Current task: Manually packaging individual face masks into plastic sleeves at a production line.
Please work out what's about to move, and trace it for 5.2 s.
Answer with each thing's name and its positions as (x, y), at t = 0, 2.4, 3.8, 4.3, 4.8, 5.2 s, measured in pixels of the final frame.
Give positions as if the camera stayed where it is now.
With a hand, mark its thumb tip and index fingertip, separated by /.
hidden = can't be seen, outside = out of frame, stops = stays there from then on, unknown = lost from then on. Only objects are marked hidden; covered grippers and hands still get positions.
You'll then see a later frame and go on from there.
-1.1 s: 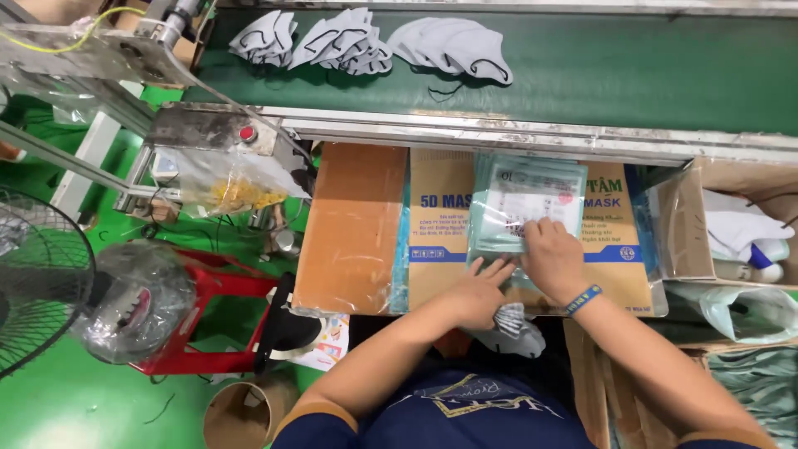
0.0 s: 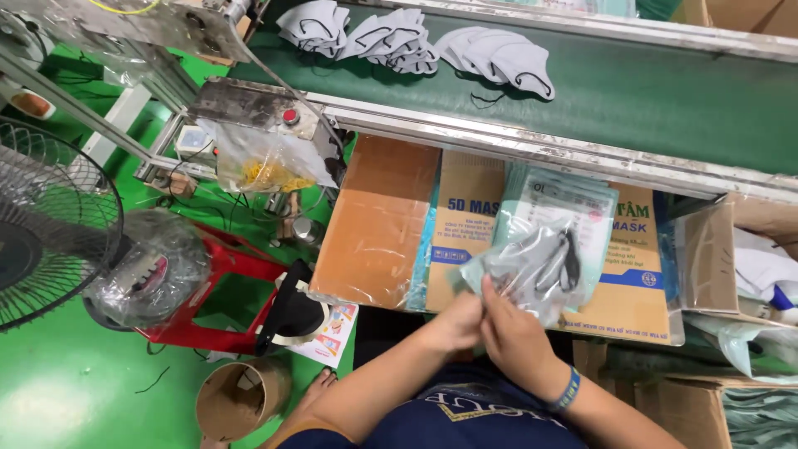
green plastic sleeve: (536, 264) hidden hidden hidden (533, 344) (537, 371)
bunch of grey masks: (499, 60) (224, 255) outside (157, 419) hidden hidden
left hand: (504, 285)/(519, 275) (226, 270)/(222, 256) outside (145, 433)/(146, 429) (237, 324)/(231, 315) (277, 280)/(298, 271)

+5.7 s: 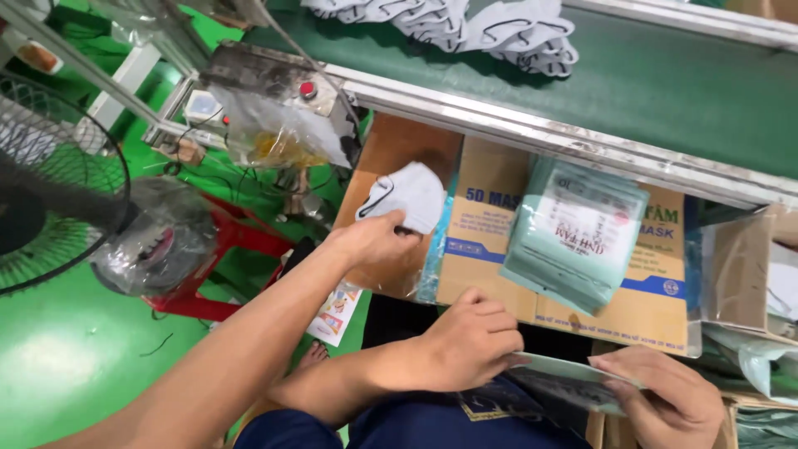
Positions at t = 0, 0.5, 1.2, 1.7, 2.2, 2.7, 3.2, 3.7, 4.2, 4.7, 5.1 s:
green plastic sleeve: (567, 384) (522, 357) hidden hidden hidden hidden hidden hidden hidden hidden hidden
a few flat grey masks: (407, 198) (407, 198) (469, 196) (461, 190) (461, 190) (466, 184) (419, 163) stops
stack of grey masks: (521, 37) (521, 37) (521, 37) (523, 39) (538, 203) (559, 274) (476, 229) (408, 245) (428, 281) (466, 250) (436, 270)
left hand: (393, 216)/(407, 217) (458, 348)/(462, 335) (492, 200)/(492, 182) (532, 51)/(534, 42) (523, 254)/(517, 211) (460, 191)/(435, 177) (456, 264)/(462, 214) (409, 281)/(393, 223) (425, 288)/(420, 240) (438, 287)/(445, 249) (422, 277)/(432, 250)
right hand: (615, 379)/(611, 367) (551, 384)/(542, 344) (624, 310)/(610, 297) (602, 282)/(595, 276) (506, 276)/(512, 248) (567, 302)/(568, 278) (495, 262)/(498, 235) (421, 279)/(429, 239) (438, 296)/(438, 255) (457, 278)/(452, 266) (568, 278)/(567, 257)

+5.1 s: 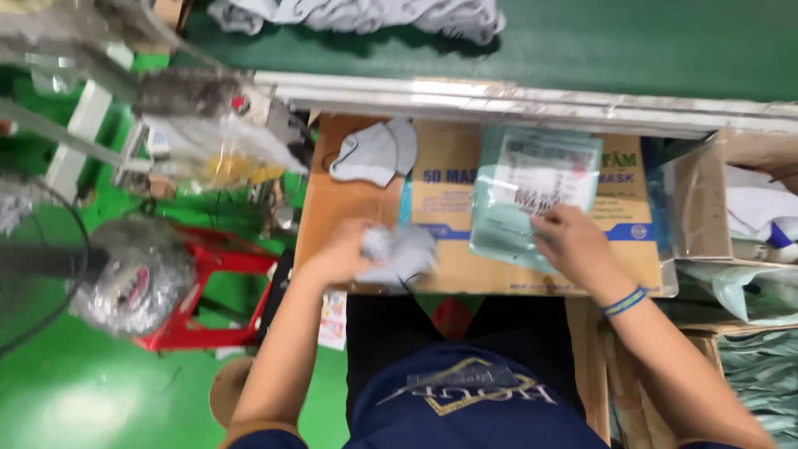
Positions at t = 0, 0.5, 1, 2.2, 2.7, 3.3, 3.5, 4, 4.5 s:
stack of grey masks: (399, 256) (519, 304) (477, 250) (489, 331) (524, 309) outside outside hidden hidden
green plastic sleeve: (536, 197) (543, 190) (527, 195) (488, 315) (528, 290) outside outside hidden hidden
stack of grey masks: (449, 16) (449, 16) (449, 16) (449, 16) (449, 16) (448, 3) (507, 50) (406, 209) (396, 238)
left hand: (394, 265)/(399, 236) (502, 297)/(518, 272) (449, 242)/(468, 218) (479, 301)/(472, 284) (513, 272)/(505, 241) (462, 11)/(463, 8) (489, 33)/(482, 24) (401, 254)/(385, 168) (386, 259)/(379, 212)
right hand: (536, 239)/(532, 219) (538, 221)/(524, 202) (518, 216)/(513, 197) (507, 288)/(504, 280) (581, 258)/(586, 254) (640, 164)/(656, 132) (525, 170)/(571, 104) (417, 245)/(425, 201) (417, 258)/(406, 213)

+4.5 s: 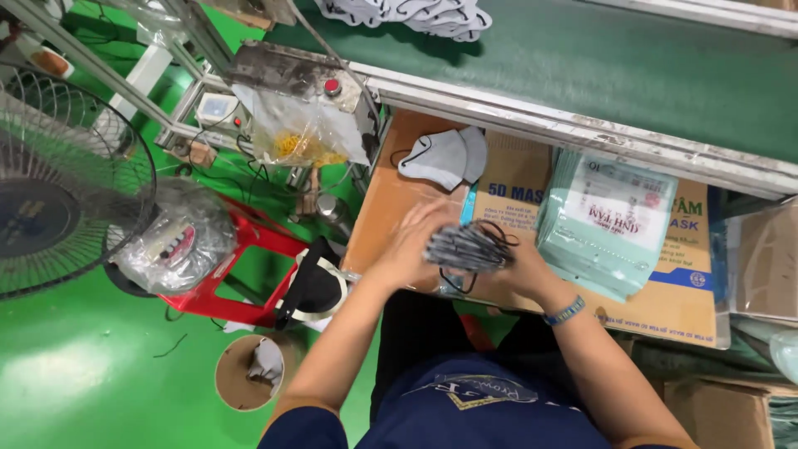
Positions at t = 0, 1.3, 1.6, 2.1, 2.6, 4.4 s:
stack of grey masks: (469, 248) (517, 285) (496, 321) (494, 355) (490, 368) hidden
single grey mask: hidden (453, 247) (453, 246) (459, 259) (462, 265) (331, 231)
left hand: (451, 267)/(454, 220) (449, 249)/(451, 243) (410, 220)/(419, 224) (417, 234)/(428, 244) (422, 240)/(431, 251) (283, 227)/(302, 219)
right hand: (481, 272)/(479, 226) (516, 298)/(512, 255) (520, 307)/(507, 290) (523, 352)/(519, 336) (521, 356)/(513, 344) unknown

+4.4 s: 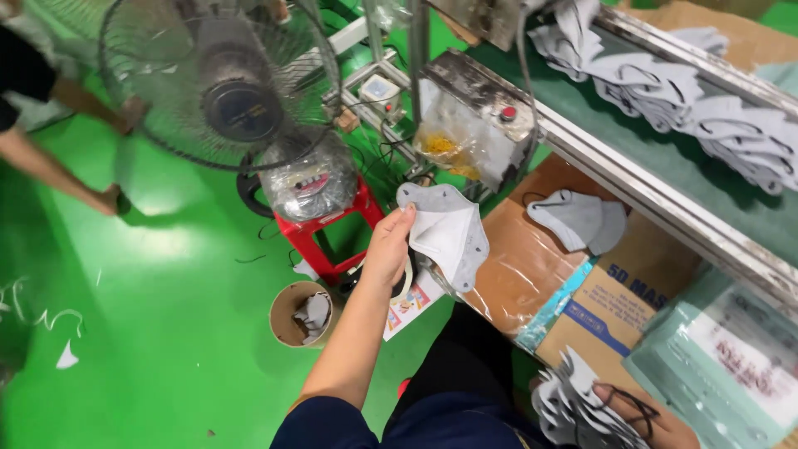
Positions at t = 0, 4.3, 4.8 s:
single grey mask: (445, 232) (193, 199) (204, 193)
left hand: (410, 210)/(426, 210) (177, 223)/(175, 208) (176, 201)/(180, 191)

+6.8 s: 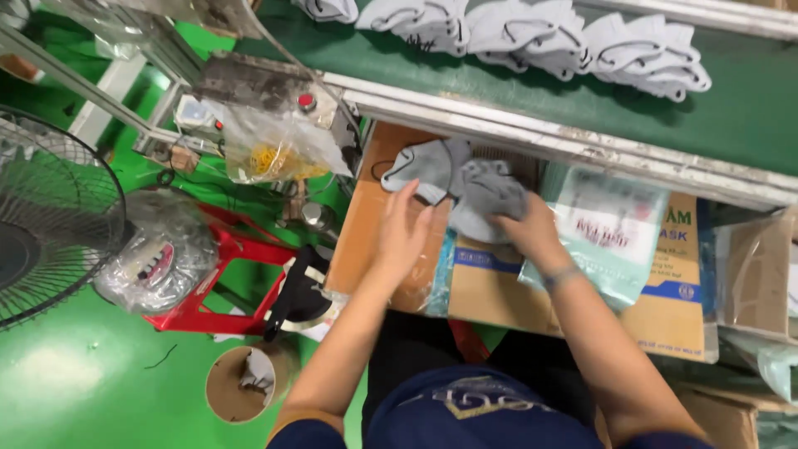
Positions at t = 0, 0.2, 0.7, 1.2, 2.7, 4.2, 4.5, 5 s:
stack of grey masks: (487, 200) (480, 184) stops
stack of grey masks: (648, 56) (648, 56) (648, 56) (729, 35) (462, 250) (576, 326) (547, 382) (548, 403)
left hand: (441, 219)/(426, 185) (464, 226)/(450, 184) (554, 150)/(570, 102) (676, 65)/(669, 61) (455, 311)/(438, 225) (483, 286)/(479, 278) (464, 256)/(471, 261) (449, 250)/(453, 275)
right hand: (498, 216)/(512, 198) (475, 204)/(506, 187) (630, 138)/(632, 142) (706, 174)/(750, 149) (464, 289)/(471, 259) (574, 324)/(567, 275) (563, 358)/(543, 340) (558, 387)/(541, 363)

